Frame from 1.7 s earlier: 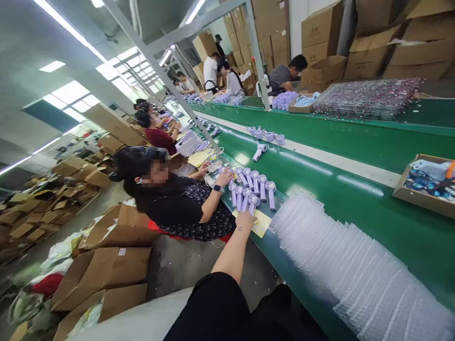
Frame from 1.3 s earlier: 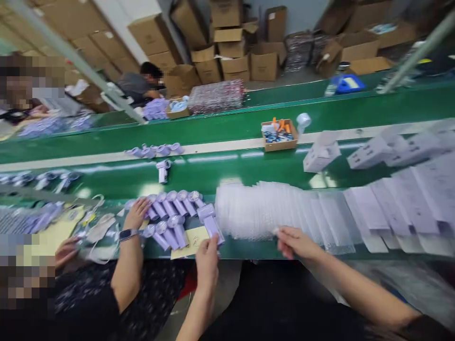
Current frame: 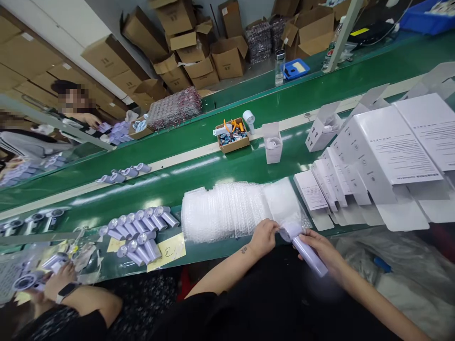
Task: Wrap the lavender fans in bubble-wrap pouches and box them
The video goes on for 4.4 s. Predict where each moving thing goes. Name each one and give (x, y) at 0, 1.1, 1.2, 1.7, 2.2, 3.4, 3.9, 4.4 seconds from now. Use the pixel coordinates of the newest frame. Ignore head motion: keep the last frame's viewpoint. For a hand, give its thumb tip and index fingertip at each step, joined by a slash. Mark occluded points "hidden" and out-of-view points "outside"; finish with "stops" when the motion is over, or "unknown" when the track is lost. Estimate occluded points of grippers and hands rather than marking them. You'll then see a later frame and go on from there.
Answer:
lavender handheld fan: (304, 247) (299, 235) (302, 240) (275, 221) (241, 201) hidden hidden (271, 148)
bubble-wrap pouch: (283, 202) (285, 229) (290, 236) (274, 221) (240, 201) hidden hidden (271, 148)
white product box: (311, 194) (311, 194) (311, 194) (311, 194) (292, 196) (252, 170) (262, 160) (272, 150)
left hand: (277, 229)/(281, 229) (275, 234)/(276, 235) (276, 241)/(276, 240) (264, 251)/(262, 230) (210, 212)/(213, 214) (246, 156)/(241, 154) (192, 192)/(198, 190) (168, 218)/(177, 223)
right hand: (299, 237)/(299, 234) (280, 242)/(285, 238) (279, 244)/(284, 243) (278, 240)/(280, 233) (295, 211)/(299, 215) (248, 177)/(250, 162) unknown

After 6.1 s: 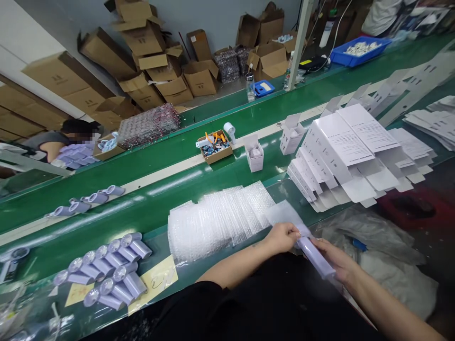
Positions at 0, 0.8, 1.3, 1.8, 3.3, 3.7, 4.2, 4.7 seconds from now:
lavender handheld fan: (315, 255) (289, 274) (227, 225) (216, 155) hidden hidden hidden hidden
lavender handheld fan: (131, 279) (131, 279) (131, 279) (131, 279) (127, 284) (260, 227) (295, 235) (294, 232)
bubble-wrap pouch: (287, 219) (289, 274) (221, 225) (212, 155) hidden hidden hidden hidden
bubble-wrap pouch: hidden hidden hidden hidden hidden (250, 202) (274, 200) (270, 196)
white product box: (302, 183) (302, 183) (302, 158) (233, 173) (246, 159) stops
left hand: (300, 235)/(301, 238) (298, 251)/(291, 224) (205, 215)/(206, 214) (203, 158)/(202, 158) (136, 281)/(141, 290) (254, 234)/(258, 239) (274, 219)/(275, 221) (273, 220)/(276, 222)
right hand: (307, 240)/(313, 243) (328, 200)/(334, 196) (317, 195)/(312, 184) (239, 169)/(233, 165) (218, 246)/(223, 244) (257, 219)/(259, 216) (293, 227)/(288, 220) (285, 218)/(285, 219)

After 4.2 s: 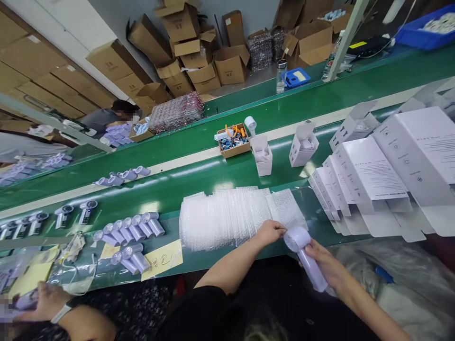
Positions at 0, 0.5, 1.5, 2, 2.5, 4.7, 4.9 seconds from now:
lavender handheld fan: (306, 256) (305, 253) (288, 224) (282, 213) (298, 207) stops
lavender handheld fan: hidden hidden (139, 262) (154, 253) (308, 254) hidden (287, 199)
lavender handheld fan: hidden hidden (153, 261) (173, 249) (171, 242) (162, 241) (163, 241)
bubble-wrap pouch: (287, 209) (283, 206) (283, 211) (283, 213) (298, 208) stops
bubble-wrap pouch: hidden hidden hidden (264, 216) (270, 213) hidden (287, 201)
left hand: (284, 229)/(285, 231) (283, 233)/(285, 235) (217, 239)/(220, 237) (182, 255)/(181, 264) (273, 240)/(275, 239) (171, 246)/(166, 249) (174, 245)/(172, 252)
right hand: (304, 247)/(300, 236) (297, 234)/(297, 234) unknown

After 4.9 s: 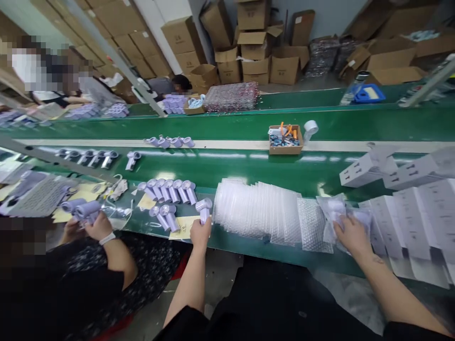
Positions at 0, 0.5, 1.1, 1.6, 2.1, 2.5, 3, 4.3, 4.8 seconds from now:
lavender handheld fan: (204, 210) (369, 264) (347, 270) (336, 269) (329, 277) (333, 275) (337, 266) hidden (317, 212)
bubble-wrap pouch: (313, 225) (315, 221) (311, 219) (307, 215) (301, 219) (309, 226) (306, 227) hidden (316, 212)
left hand: (213, 218)/(210, 223) (320, 254)/(316, 250) (320, 236)/(319, 238) (313, 243)/(308, 244) (308, 253)/(310, 256) (323, 259)/(322, 261) (318, 254)/(318, 255) (231, 209)/(233, 209) (196, 198)/(193, 203)
right hand: (335, 222)/(336, 217) (369, 252)/(360, 249) (345, 262)/(331, 249) (335, 261)/(325, 248) (323, 260)/(325, 254) (330, 257)/(333, 256) (339, 249)/(342, 253) unknown

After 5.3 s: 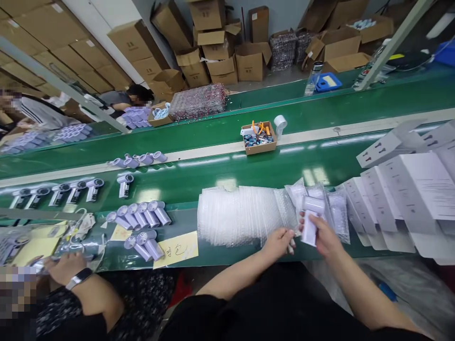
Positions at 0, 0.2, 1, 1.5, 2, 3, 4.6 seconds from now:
lavender handheld fan: (311, 220) (355, 248) (314, 273) (302, 274) (293, 288) (303, 290) (276, 208)
bubble-wrap pouch: (282, 209) (286, 211) (286, 224) (285, 232) (292, 270) (286, 253) (275, 207)
left hand: (294, 235)/(295, 241) (297, 238)/(297, 237) (290, 235)/(288, 238) (286, 256)/(284, 245) (277, 279)/(287, 266) (279, 264)/(283, 266) (279, 204)/(275, 187)
right hand: (308, 217)/(304, 215) (349, 240)/(345, 231) (315, 273)/(305, 254) (304, 280)/(296, 265) (305, 315)/(286, 286) (297, 274)/(302, 259) outside

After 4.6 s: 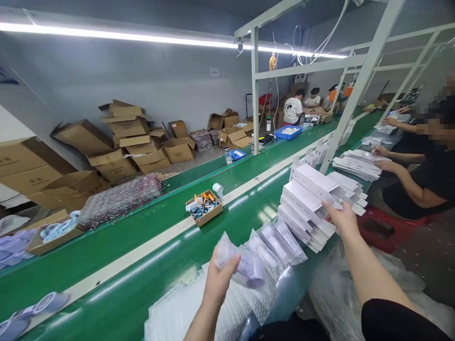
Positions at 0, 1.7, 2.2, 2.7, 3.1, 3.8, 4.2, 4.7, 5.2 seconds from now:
lavender handheld fan: (274, 243) (274, 243) (274, 243) (269, 240) (268, 233) (238, 193) (243, 193) (250, 195) (249, 195)
bubble-wrap pouch: (274, 243) (274, 243) (274, 243) (268, 239) (269, 234) (238, 193) (243, 193) (250, 195) (249, 195)
white product box: (318, 188) (251, 182) (269, 175) stops
white product box: hidden (310, 200) (307, 200) (302, 200) (262, 189) (245, 205) (248, 203) (251, 202) (250, 199)
left hand: (240, 257)/(232, 244) (252, 197)/(252, 195) (278, 224)/(282, 221) (287, 250)/(289, 247) (272, 239)/(268, 232) (244, 191)/(238, 193) (249, 190)/(241, 194) (251, 199)/(248, 198) (263, 223)/(263, 217)
right hand: (323, 199)/(333, 197) (321, 226)/(332, 226) unknown

